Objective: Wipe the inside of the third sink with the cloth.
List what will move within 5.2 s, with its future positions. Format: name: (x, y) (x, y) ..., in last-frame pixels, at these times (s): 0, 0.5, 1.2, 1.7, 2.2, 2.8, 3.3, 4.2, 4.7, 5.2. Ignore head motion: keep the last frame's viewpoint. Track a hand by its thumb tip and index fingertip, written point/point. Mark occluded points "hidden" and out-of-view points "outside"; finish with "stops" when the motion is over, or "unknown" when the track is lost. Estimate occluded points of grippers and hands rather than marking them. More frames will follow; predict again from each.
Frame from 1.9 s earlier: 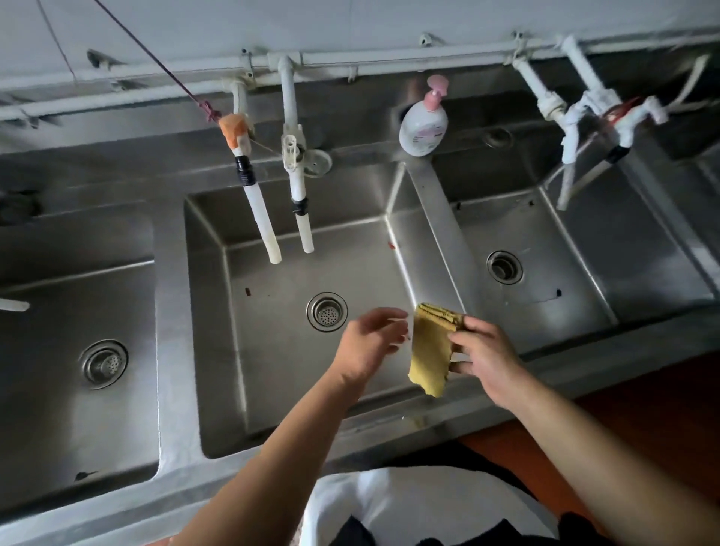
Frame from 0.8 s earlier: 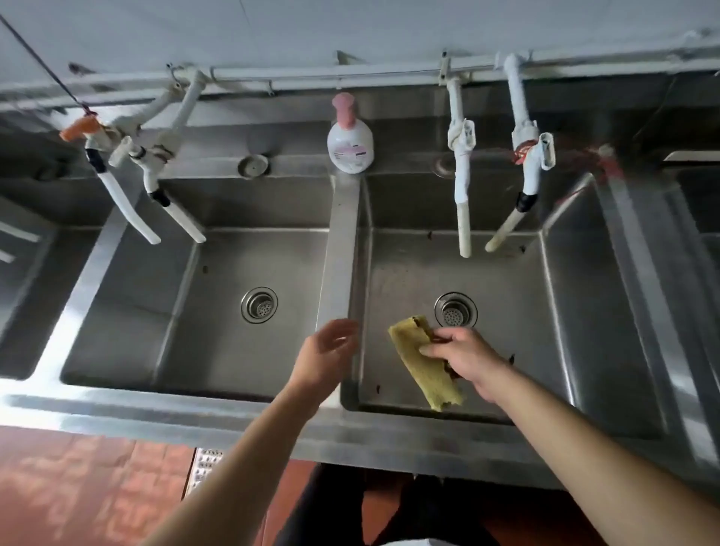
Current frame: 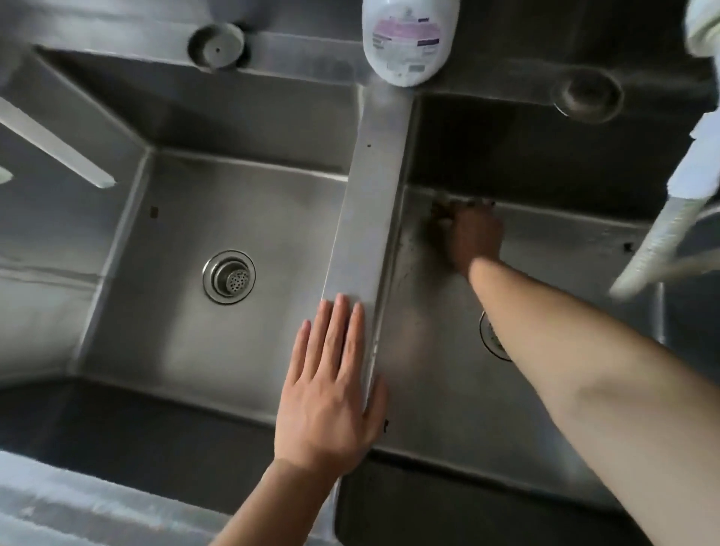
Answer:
yellow cloth: (441, 223) (405, 294) (426, 197) (405, 284) (373, 436) (453, 276) (413, 452) (478, 444) (490, 401) (440, 461)
left hand: (379, 375)/(354, 310) (373, 380)/(354, 308) (368, 382)/(354, 308) (371, 379)/(356, 307) (365, 383)/(351, 308) (364, 380)/(351, 307) stops
right hand: (455, 223)/(453, 214) (410, 318)/(398, 300) (440, 207)/(438, 196) (393, 304)/(402, 295) (386, 448)/(374, 435) (457, 296)/(461, 291) (433, 449)/(428, 447) (490, 449)/(483, 449) (497, 417)/(485, 394) (455, 469)/(438, 462)

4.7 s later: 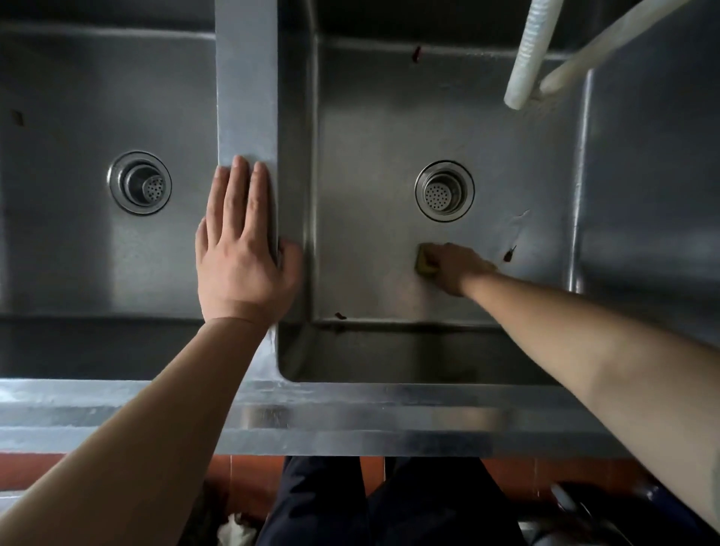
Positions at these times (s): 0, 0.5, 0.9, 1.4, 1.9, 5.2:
yellow cloth: (429, 260) (388, 318) (345, 316) (384, 338) (471, 321) (447, 69)
left hand: (281, 241)/(250, 166) (280, 240)/(249, 167) (279, 242)/(250, 167) (284, 241)/(251, 166) (285, 244)/(252, 167) (431, 74)/(431, 56)
right hand: (435, 273)/(424, 256) (401, 322)/(387, 320) (355, 321)/(348, 319) (381, 340)/(371, 334) (490, 321)/(480, 283) (516, 243)/(521, 199)

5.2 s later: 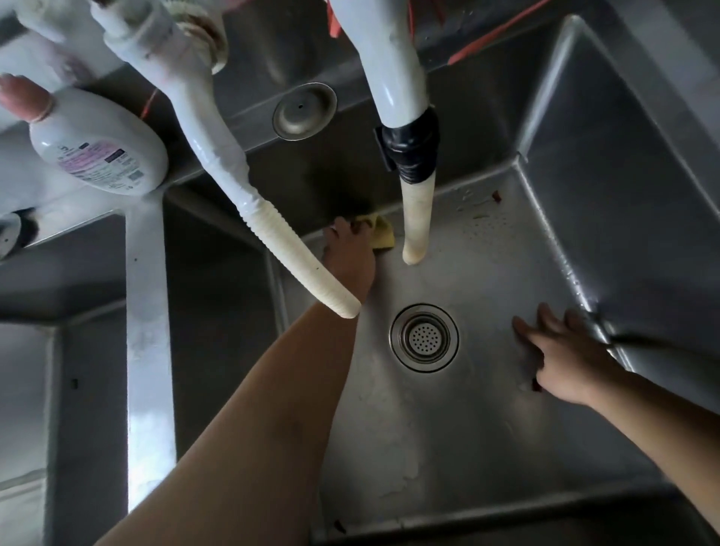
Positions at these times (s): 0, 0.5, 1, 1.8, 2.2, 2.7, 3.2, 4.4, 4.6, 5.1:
yellow cloth: (374, 232) (365, 226) (358, 220) (447, 291) (507, 255) (501, 341) (484, 451) (443, 330) (502, 417) (504, 399)
right hand: (531, 374)/(515, 316) (527, 366)/(515, 315) (524, 367)/(512, 316) (525, 362)/(510, 314) (539, 360)/(518, 319) (538, 355)/(531, 344) (547, 416)/(552, 433) outside outside outside

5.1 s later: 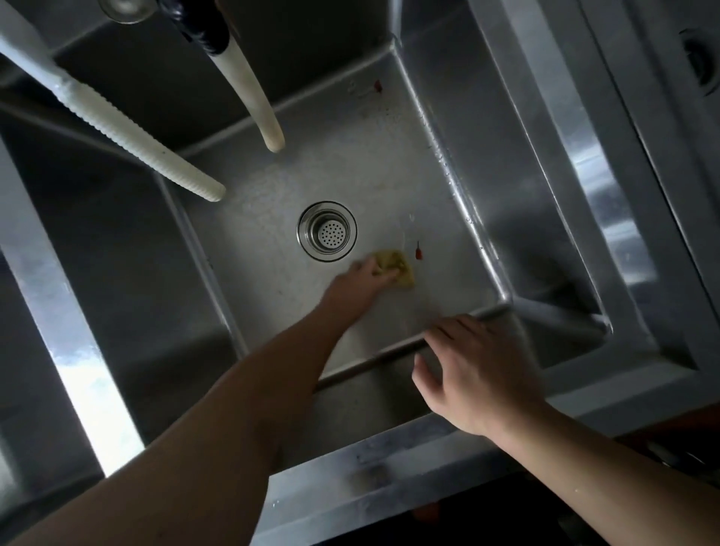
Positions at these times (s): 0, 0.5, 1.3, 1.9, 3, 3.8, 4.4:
yellow cloth: (394, 268) (273, 272) (305, 342) (326, 227) (320, 237) stops
left hand: (401, 281)/(387, 262) (283, 284)/(273, 271) (320, 336)/(308, 330) (336, 246)/(321, 219) (335, 247)/(309, 238) (320, 222)/(318, 223) (327, 227)/(321, 221)
right hand: (422, 358)/(438, 362) (424, 359)/(436, 355) (427, 359)/(437, 362) (431, 363)/(441, 361) (430, 357)/(441, 361) (433, 361)/(443, 363) (404, 356)/(415, 329)

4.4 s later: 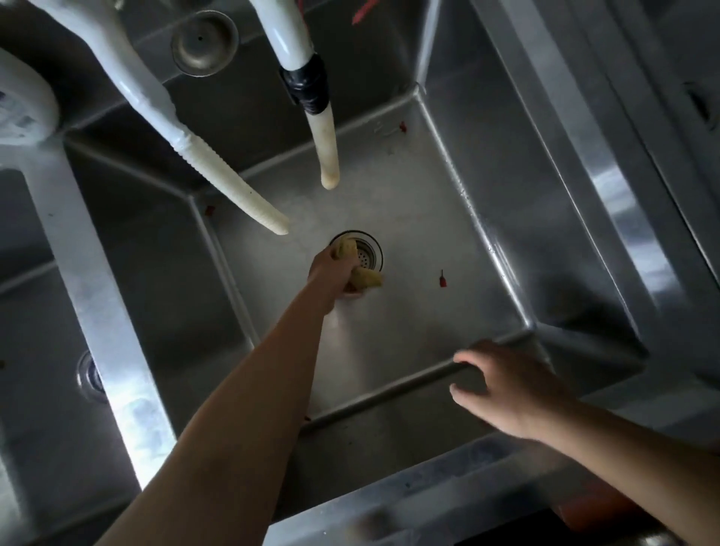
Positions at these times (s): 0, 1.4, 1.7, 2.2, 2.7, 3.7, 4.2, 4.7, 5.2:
yellow cloth: (356, 266) (366, 300) (376, 308) (376, 305) (368, 283) (333, 273) (331, 249) (345, 265) (386, 286)
left hand: (359, 256)/(350, 250) (336, 298)/(328, 262) (359, 303)/(351, 278) (327, 311)/(334, 296) (348, 299)/(357, 276) (339, 277)/(320, 257) (295, 313)/(288, 298) (310, 315)/(308, 303) (369, 294)/(357, 271)
right hand: (446, 382)/(451, 356) (364, 311)/(351, 293) (380, 308)/(363, 301) (386, 301)/(374, 288) (359, 276)/(354, 264) (337, 286)/(320, 259) (314, 254)/(335, 267) (320, 241)/(337, 247) (392, 293)/(370, 272)

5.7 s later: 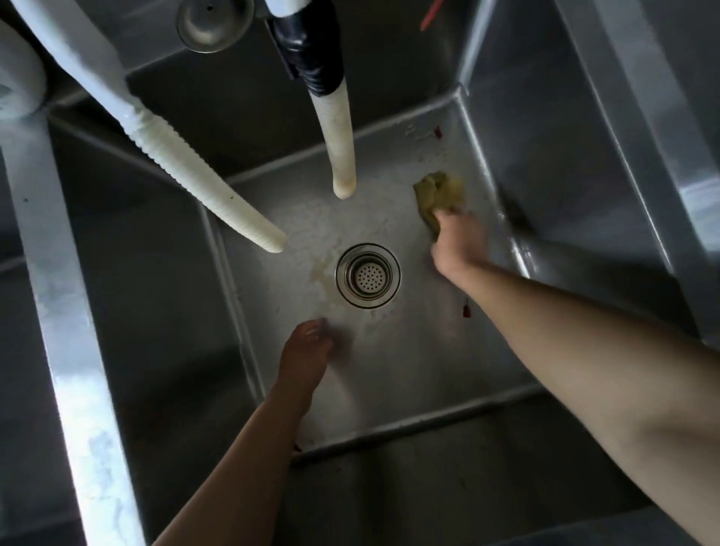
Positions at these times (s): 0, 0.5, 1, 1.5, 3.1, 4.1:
yellow cloth: (439, 200) (363, 335) (248, 256) (355, 250) (519, 354) (463, 271)
left hand: (331, 343)/(330, 324) (356, 333)/(366, 309) (255, 286)/(246, 261) (355, 275)/(351, 244) (458, 327)/(454, 321) (375, 373)/(382, 364)
right hand: (447, 235)/(436, 210) (391, 324)/(364, 321) (463, 321)/(473, 274) (488, 352)/(502, 290) (530, 340)/(530, 338) (452, 303)/(470, 266)

